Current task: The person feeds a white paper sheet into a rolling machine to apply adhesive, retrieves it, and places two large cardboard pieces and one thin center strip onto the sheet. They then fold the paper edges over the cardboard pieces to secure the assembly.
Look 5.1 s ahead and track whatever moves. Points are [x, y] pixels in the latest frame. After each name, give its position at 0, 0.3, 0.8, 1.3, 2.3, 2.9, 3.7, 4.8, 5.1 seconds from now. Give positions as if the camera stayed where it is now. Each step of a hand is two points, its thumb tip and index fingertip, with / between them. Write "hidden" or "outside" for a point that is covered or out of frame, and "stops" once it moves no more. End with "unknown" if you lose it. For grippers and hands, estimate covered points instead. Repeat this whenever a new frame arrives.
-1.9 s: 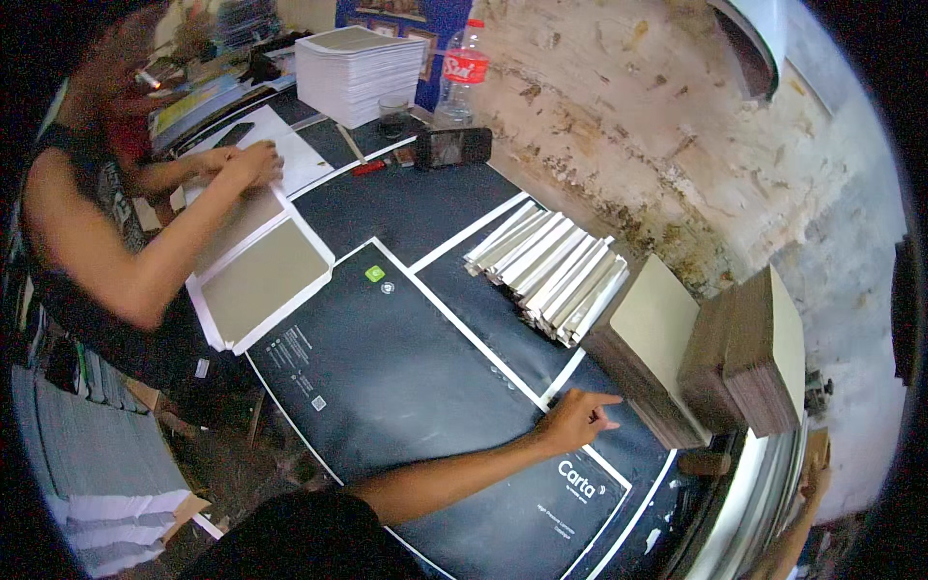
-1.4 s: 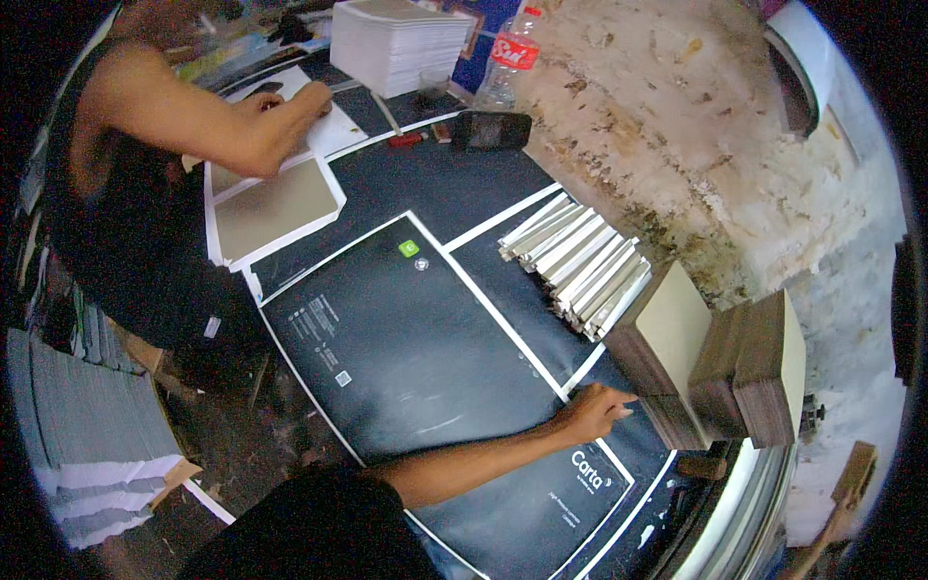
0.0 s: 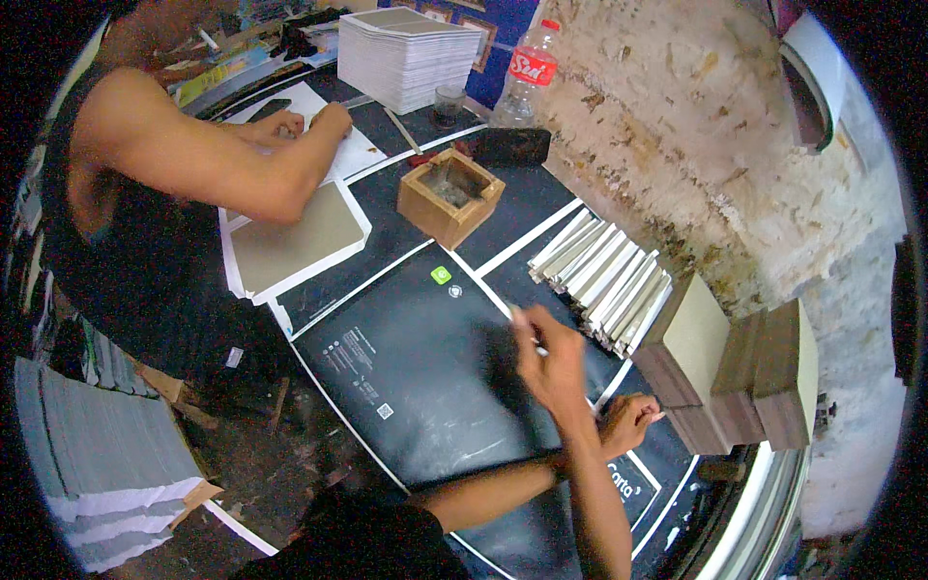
left hand: [656, 418]/[656, 410] [663, 410]/[650, 418] [660, 439]/[662, 436] [656, 440]/[657, 428] [640, 339]/[661, 370] [632, 333]/[668, 377] [640, 346]/[650, 361] [656, 306]/[654, 301] [702, 282]/[679, 280]
right hand: [521, 316]/[522, 325] [679, 430]/[672, 421] [655, 443]/[691, 435] [672, 453]/[701, 444] [619, 423]/[647, 405] [631, 496]/[662, 490] [667, 457]/[668, 454] [652, 394]/[680, 392] [648, 390]/[675, 390]

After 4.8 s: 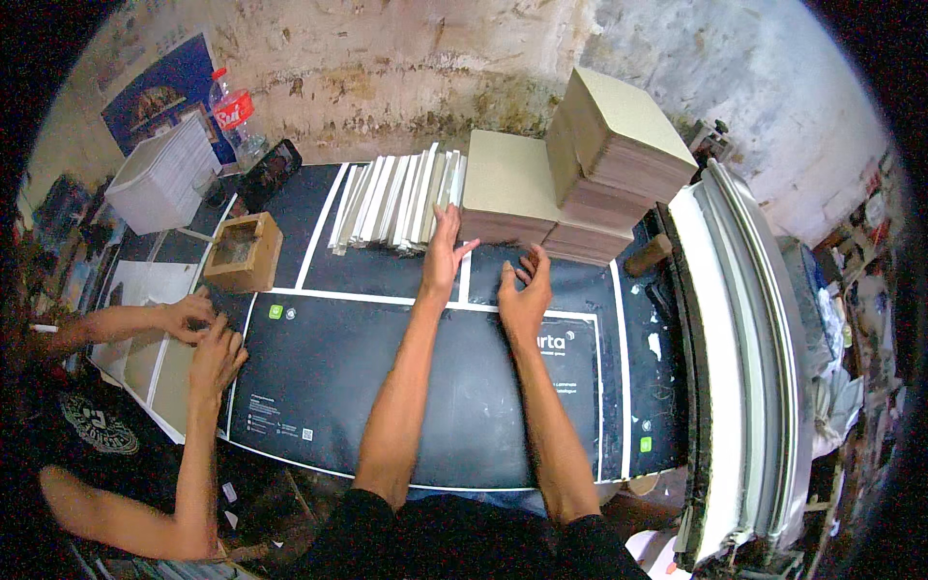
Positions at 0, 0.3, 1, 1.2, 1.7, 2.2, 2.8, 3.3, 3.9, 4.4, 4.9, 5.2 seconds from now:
bundle of grey cardboard pieces: [509, 181] [509, 181] [507, 178] [498, 172] [491, 196] [496, 403] [494, 384] [495, 378] [487, 344] [486, 334] [496, 352] [503, 362]
left hand: [430, 202]/[445, 196] [443, 152]/[449, 164] [490, 139]/[463, 149] [500, 158]/[485, 165] [450, 212]/[433, 213] [456, 447]/[439, 375] [446, 414]/[449, 330] [421, 398]/[458, 329] [399, 322]/[431, 309] [364, 301]/[406, 265] [385, 341]/[426, 318] [385, 345]/[409, 320]
right hand: [509, 264]/[535, 242] [503, 265]/[528, 244] [502, 267]/[523, 247] [507, 266]/[523, 249] [553, 247]/[526, 243] [527, 420]/[530, 365] [534, 431]/[538, 411] [542, 424]/[539, 404] [571, 468]/[565, 437] [526, 439]/[521, 431] [502, 418]/[533, 372] [499, 422]/[506, 372]

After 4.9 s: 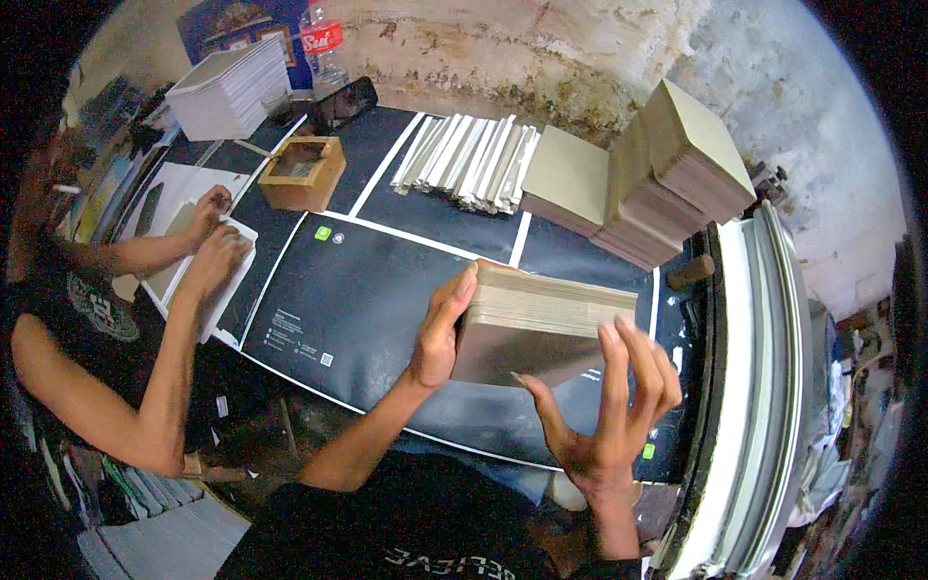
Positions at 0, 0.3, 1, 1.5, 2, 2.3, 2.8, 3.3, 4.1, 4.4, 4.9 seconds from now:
bundle of grey cardboard pieces: [544, 319] [546, 329] [538, 326] [547, 326] [544, 327] [541, 326] [552, 325] [563, 321] [561, 367] [550, 328] [537, 318]
left hand: [445, 277]/[486, 268] [440, 283]/[466, 268] [460, 291]/[488, 280] [457, 277]/[491, 289] [451, 277]/[486, 270] [453, 271]/[487, 265] [450, 286]/[500, 263] [461, 280]/[484, 248] [533, 402]/[501, 323] [509, 363]/[483, 306] [476, 340]/[467, 322]
right hand: [541, 381]/[594, 334] [536, 384]/[564, 330] [536, 387]/[567, 328] [611, 339]/[612, 298] [613, 340]/[584, 291] [609, 343]/[585, 301] [747, 304]/[753, 258] [569, 452]/[574, 445] [538, 408]/[560, 382] [536, 388]/[568, 357] [542, 378]/[570, 346]

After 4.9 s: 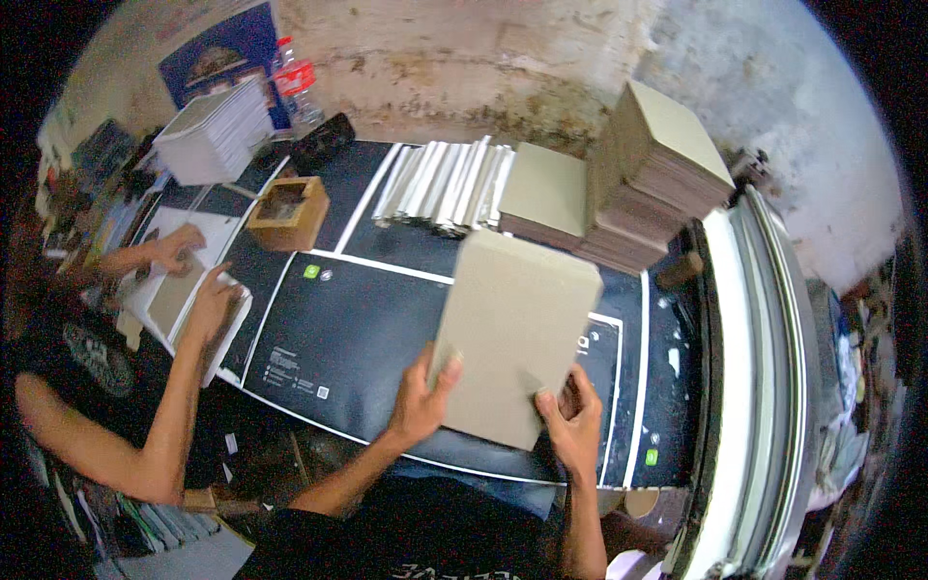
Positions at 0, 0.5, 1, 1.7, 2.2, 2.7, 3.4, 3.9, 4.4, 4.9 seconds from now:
bundle of grey cardboard pieces: [515, 338] [526, 170] [531, 180] stops
white printed paper sheet: hidden hidden hidden hidden hidden outside [800, 401] [809, 378] stops
left hand: [460, 365]/[452, 347] [508, 161]/[496, 187] [447, 141]/[439, 136] [498, 279]/[479, 298] [486, 282]/[473, 298] [545, 301]/[534, 306] [798, 363]/[783, 388] [762, 368]/[731, 359] [734, 383]/[755, 360] [752, 390]/[776, 379]
right hand: [529, 396]/[555, 361] [559, 381]/[573, 368] [540, 404]/[555, 393] outside outside outside [824, 418]/[821, 402] [799, 380]/[809, 368] [790, 382]/[808, 368] unknown

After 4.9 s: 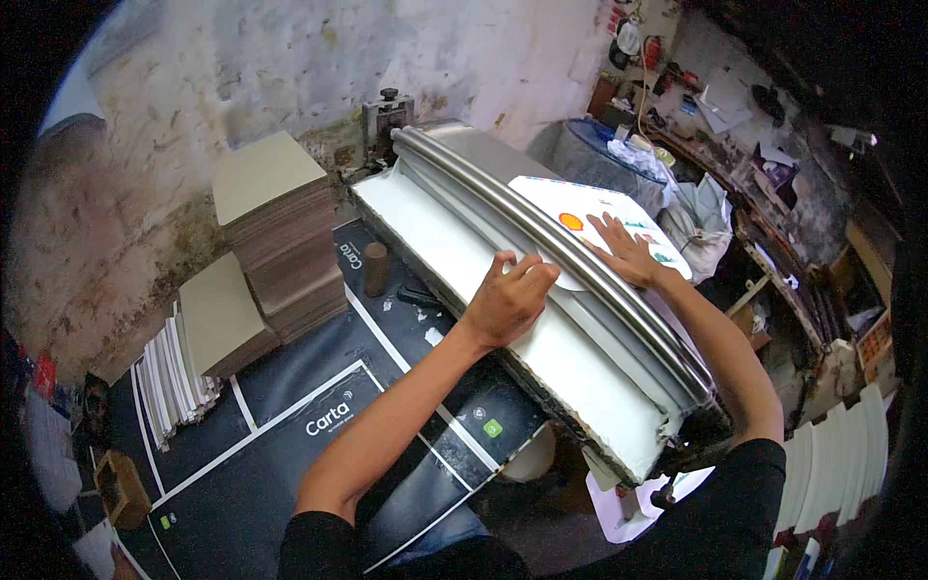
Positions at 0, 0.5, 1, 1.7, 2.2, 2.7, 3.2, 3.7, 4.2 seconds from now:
white printed paper sheet: [593, 229] [587, 236] [513, 310] [336, 484] [335, 477] [332, 473] [325, 479] [326, 480] [337, 476]
left hand: [541, 297]/[551, 272] [539, 288]/[553, 273] [407, 343]/[386, 345] [201, 480]/[182, 447] [339, 533]/[323, 487] [351, 536]/[339, 482] stops

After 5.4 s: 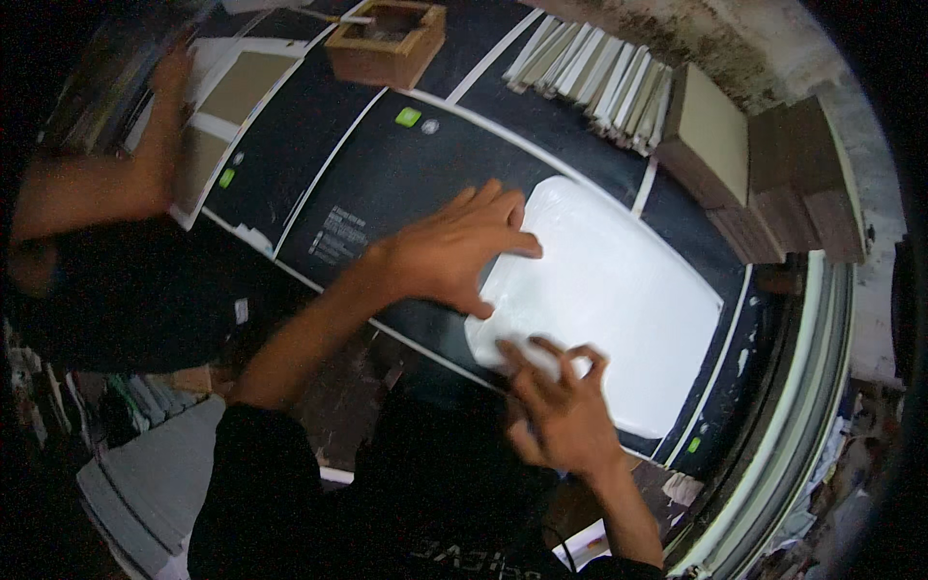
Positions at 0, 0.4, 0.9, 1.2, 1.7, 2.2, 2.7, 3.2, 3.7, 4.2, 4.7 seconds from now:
white printed paper sheet: [597, 304] [605, 310] [607, 315] [605, 323] [605, 315] [616, 312] stops
single grey cardboard piece: hidden hidden hidden hidden [736, 136] [729, 146] [662, 272] [575, 290] stops
left hand: [483, 308]/[534, 252] [480, 319]/[527, 255] [501, 315]/[545, 265] [589, 355]/[647, 322] [581, 352]/[644, 317] [586, 325]/[618, 292] [607, 280]/[591, 218] [519, 343]/[517, 239] [507, 346]/[513, 241] [517, 349]/[511, 242] [514, 351]/[508, 243]
right hand: [517, 410]/[519, 369] [550, 247]/[553, 191] [622, 295]/[641, 236] [696, 368]/[719, 328] [712, 272]/[754, 230] [717, 218]/[726, 173] [685, 331]/[711, 310] [595, 334]/[605, 323] [589, 337]/[601, 326] [594, 342]/[605, 325] [595, 342]/[605, 326]

